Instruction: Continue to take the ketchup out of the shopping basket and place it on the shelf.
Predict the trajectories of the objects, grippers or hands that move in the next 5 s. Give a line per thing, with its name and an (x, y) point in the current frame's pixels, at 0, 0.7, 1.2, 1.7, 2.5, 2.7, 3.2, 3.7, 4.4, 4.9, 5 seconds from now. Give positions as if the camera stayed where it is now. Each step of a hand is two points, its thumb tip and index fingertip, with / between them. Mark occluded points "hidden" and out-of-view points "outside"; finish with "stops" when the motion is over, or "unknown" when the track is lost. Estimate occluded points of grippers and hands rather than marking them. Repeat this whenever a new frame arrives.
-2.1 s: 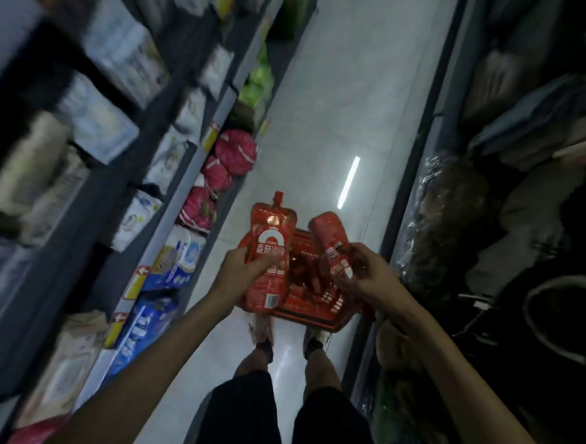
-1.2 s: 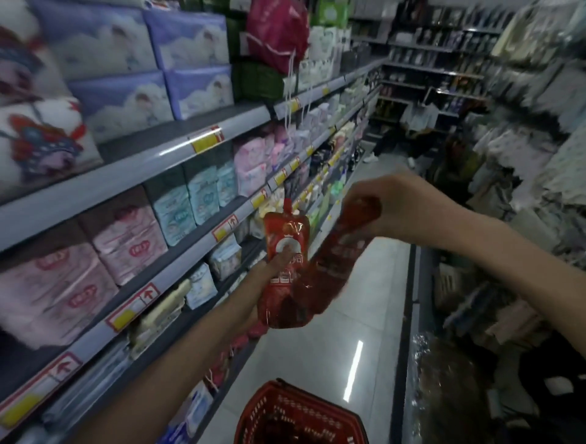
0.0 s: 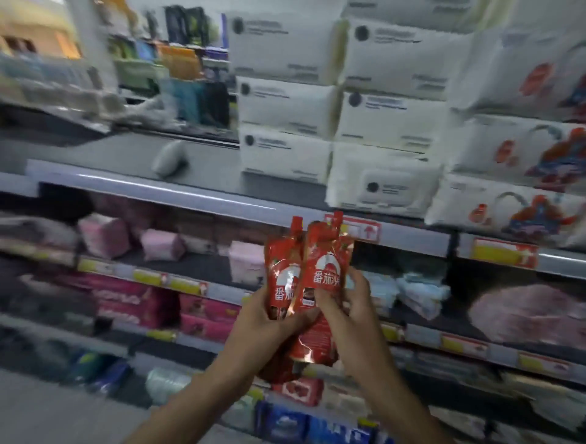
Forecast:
red and green ketchup pouch: (284, 298) outside outside outside outside outside outside outside outside outside outside
red and green ketchup pouch: (320, 288) outside outside outside outside outside outside outside outside stops
left hand: (318, 314)/(307, 293) outside outside outside outside outside outside outside outside outside outside
right hand: (316, 284)/(333, 261) outside outside outside outside outside outside outside outside outside outside

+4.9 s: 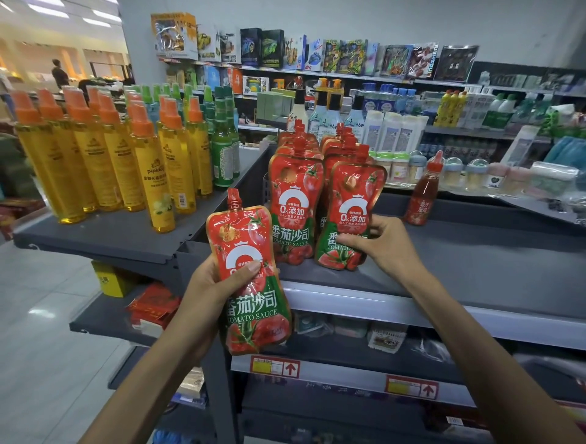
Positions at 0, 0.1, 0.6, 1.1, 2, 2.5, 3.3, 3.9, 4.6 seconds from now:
red and green ketchup pouch: (248, 279) (250, 278) (258, 274) (250, 271) (291, 209) (292, 213) (289, 219) stops
left hand: (260, 265)/(259, 254) (261, 265)/(260, 253) (270, 260)/(268, 248) (260, 259)/(258, 248) (299, 211)/(293, 199) (292, 221)/(270, 194) (281, 243)/(266, 223) (280, 251)/(264, 231) (280, 265)/(254, 238)
right hand: (339, 239)/(341, 225) (338, 241)/(341, 226) (330, 252)/(346, 227) (331, 252)/(357, 228) (292, 254)/(305, 232) (287, 254)/(303, 243) (285, 260)/(304, 248) (287, 262)/(307, 242) (329, 251)/(355, 235)

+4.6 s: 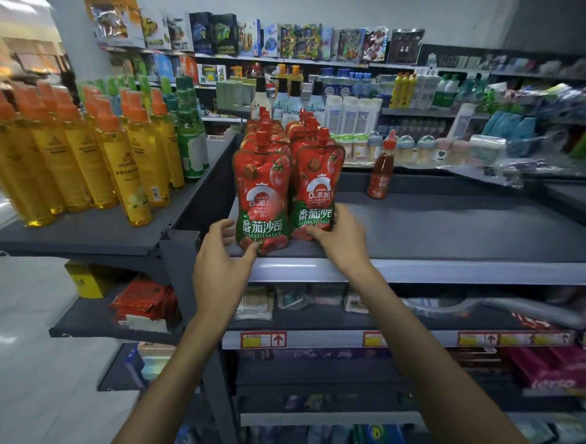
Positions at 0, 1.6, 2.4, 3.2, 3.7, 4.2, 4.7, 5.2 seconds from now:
left hand: (260, 243)/(233, 220) outside outside outside unknown
right hand: (302, 226)/(324, 211) outside outside outside outside outside outside outside

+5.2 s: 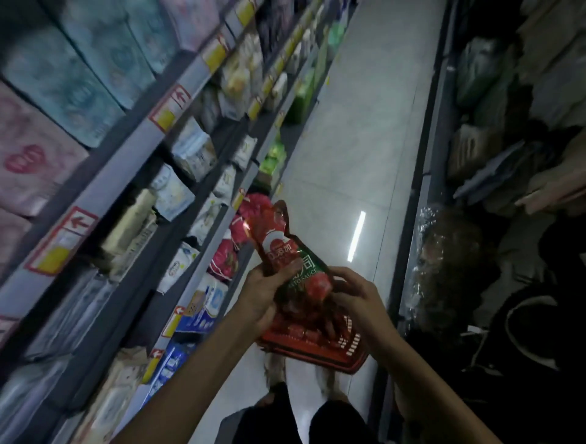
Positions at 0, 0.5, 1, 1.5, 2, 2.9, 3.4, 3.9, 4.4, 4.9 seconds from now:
red and green ketchup pouch: (291, 261) (225, 364) hidden hidden hidden hidden hidden hidden hidden hidden
left hand: (302, 268)/(298, 256) (257, 374)/(253, 357) unknown
right hand: (333, 292)/(321, 275) (174, 347)/(168, 340) unknown

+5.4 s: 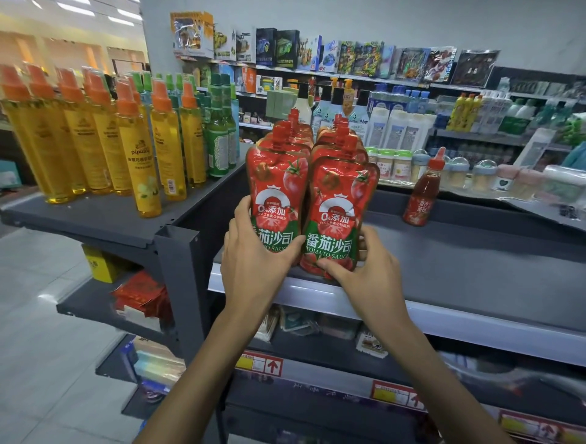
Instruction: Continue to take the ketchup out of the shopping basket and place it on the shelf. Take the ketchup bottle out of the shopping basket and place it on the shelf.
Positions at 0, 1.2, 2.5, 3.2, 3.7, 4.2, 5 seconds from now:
left hand: (305, 235)/(249, 196) (279, 247)/(243, 205) outside outside outside outside outside
right hand: (315, 259)/(345, 227) (322, 266)/(363, 233) unknown

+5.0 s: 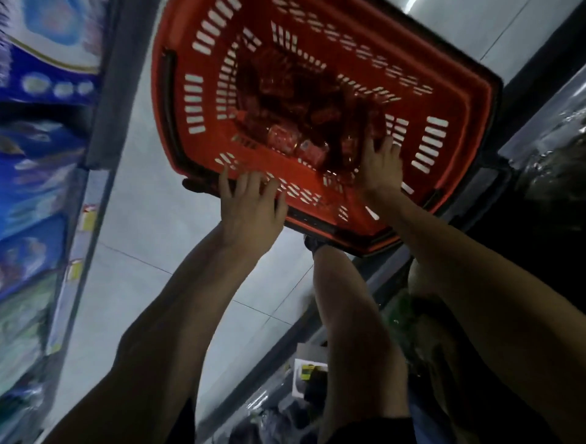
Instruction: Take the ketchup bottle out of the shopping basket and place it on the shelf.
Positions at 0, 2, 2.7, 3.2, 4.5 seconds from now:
left hand: (280, 196)/(270, 186) (293, 177)/(248, 139) unknown
right hand: (357, 179)/(371, 141) (336, 172)/(350, 176) unknown

